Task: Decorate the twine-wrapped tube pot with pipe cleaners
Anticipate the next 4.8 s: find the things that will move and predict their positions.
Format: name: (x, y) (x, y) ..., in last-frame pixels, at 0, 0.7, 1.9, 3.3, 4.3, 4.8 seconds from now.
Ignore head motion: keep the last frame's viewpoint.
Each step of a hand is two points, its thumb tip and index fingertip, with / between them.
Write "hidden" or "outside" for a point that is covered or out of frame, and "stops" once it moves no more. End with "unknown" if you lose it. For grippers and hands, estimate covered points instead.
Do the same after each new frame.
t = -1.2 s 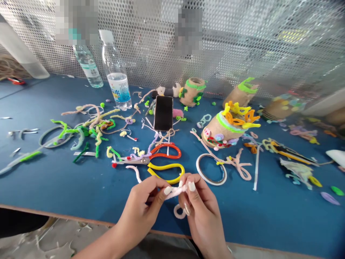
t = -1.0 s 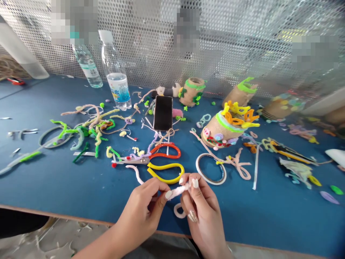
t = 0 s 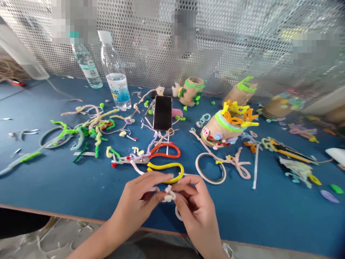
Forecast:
pale pink knotted pipe cleaner: (169, 194) (170, 206) (167, 201) (165, 193) (165, 202) (172, 205)
left hand: (166, 190)/(175, 181) (172, 200)/(176, 197) (163, 194)/(171, 193) (157, 188)/(161, 196) (171, 185)/(163, 201) (170, 195)/(168, 209)
right hand: (174, 192)/(178, 188) (170, 193)/(177, 194) (172, 198)/(177, 195) (173, 196)/(179, 201) (175, 207)/(164, 194) (182, 201)/(175, 198)

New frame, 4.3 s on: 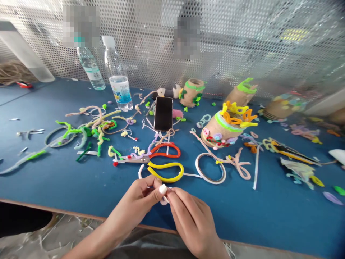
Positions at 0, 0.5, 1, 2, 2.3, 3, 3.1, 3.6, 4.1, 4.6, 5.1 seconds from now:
pale pink knotted pipe cleaner: (164, 199) (172, 203) (175, 203) (180, 199) (174, 198) (166, 199) (166, 199) (166, 200) (166, 198) (167, 199) (170, 190)
left hand: (170, 183)/(163, 198) (169, 192)/(167, 206) (169, 198)/(169, 206) (163, 198)/(172, 202) (158, 193)/(162, 200) (152, 193)/(148, 206) (151, 193)/(146, 206) (149, 194)/(143, 206) (146, 192)/(143, 205) (144, 193)/(137, 207) (110, 182)/(117, 176)
right hand: (175, 205)/(164, 192) (181, 198)/(174, 195) (187, 193)/(177, 195) (187, 189)/(180, 194) (181, 188)/(173, 192) (173, 200)/(174, 215) (175, 199)/(176, 215) (176, 199)/(181, 215) (178, 197)/(180, 214) (179, 201)/(183, 217) (220, 197)/(209, 190)

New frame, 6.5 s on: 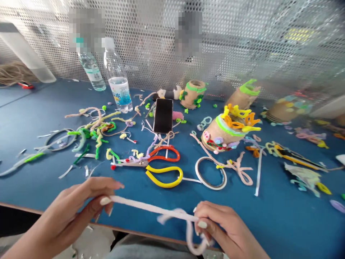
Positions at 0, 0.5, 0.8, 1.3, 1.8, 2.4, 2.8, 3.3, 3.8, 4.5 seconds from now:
pale pink knotted pipe cleaner: (175, 214) (183, 204) (178, 199) (176, 208) (142, 181) (166, 169) (166, 168) (165, 170) (163, 174) (163, 173)
scissors with red and yellow handles: (152, 165) (152, 165) (152, 165) (152, 165) (153, 161) (200, 148) (199, 148) (196, 150) stops
left hand: (102, 192)/(113, 189) (97, 181)/(102, 183) (110, 178)/(115, 166) (171, 203)/(175, 207) (136, 178)/(142, 175) (167, 166)/(168, 161) (166, 164)/(168, 165) (161, 169)/(166, 171) (155, 166)/(159, 174) (164, 171)/(159, 176)
right hand: (194, 214)/(199, 235) (209, 212)/(206, 221) (206, 215)/(200, 202) (191, 178)/(181, 169) (172, 168)/(169, 164) (163, 169)/(183, 168) (169, 165)/(186, 168) (166, 171)/(182, 171) (170, 173)/(182, 173) (167, 170)/(181, 173)

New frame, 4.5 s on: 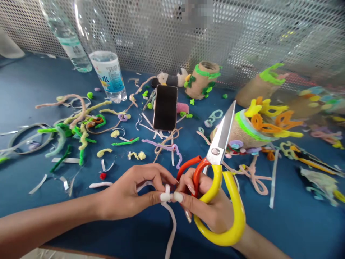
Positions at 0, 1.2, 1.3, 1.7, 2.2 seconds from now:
pale pink knotted pipe cleaner: (168, 196) (173, 192) (173, 190) (161, 169) (134, 125)
scissors with red and yellow handles: (215, 168) (225, 166) (225, 166) (208, 168) (176, 196)
left hand: (168, 193)/(162, 200) (167, 187)/(172, 199) (167, 186)/(168, 201) (153, 166)/(157, 181) (117, 128)/(133, 147)
right hand: (174, 192)/(193, 194) (180, 185)/(197, 191) (181, 184)/(197, 190) (195, 201)/(180, 189) (164, 214)/(158, 194)

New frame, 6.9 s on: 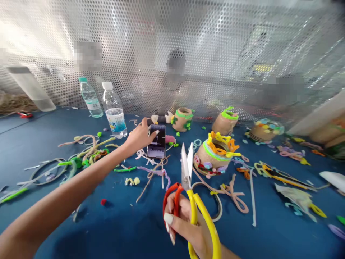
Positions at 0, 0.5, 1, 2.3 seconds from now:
scissors with red and yellow handles: (188, 191) (203, 192) (204, 185) (197, 184)
left hand: (157, 134)/(148, 121) (157, 190)/(168, 179) (154, 191)/(167, 184) (163, 201)/(172, 193)
right hand: (166, 213)/(171, 212) (169, 199)/(172, 197) (172, 190)/(176, 194) (168, 198)/(170, 194)

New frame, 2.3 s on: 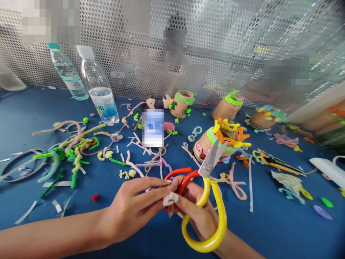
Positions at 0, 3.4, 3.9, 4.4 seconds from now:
pale pink knotted pipe cleaner: (169, 199) (160, 169) (158, 170) (150, 157)
scissors with red and yellow handles: (204, 179) hidden hidden (186, 187)
left hand: (164, 198)/(175, 190) (169, 165)/(163, 168) (165, 165)/(159, 168) (165, 149)/(167, 154)

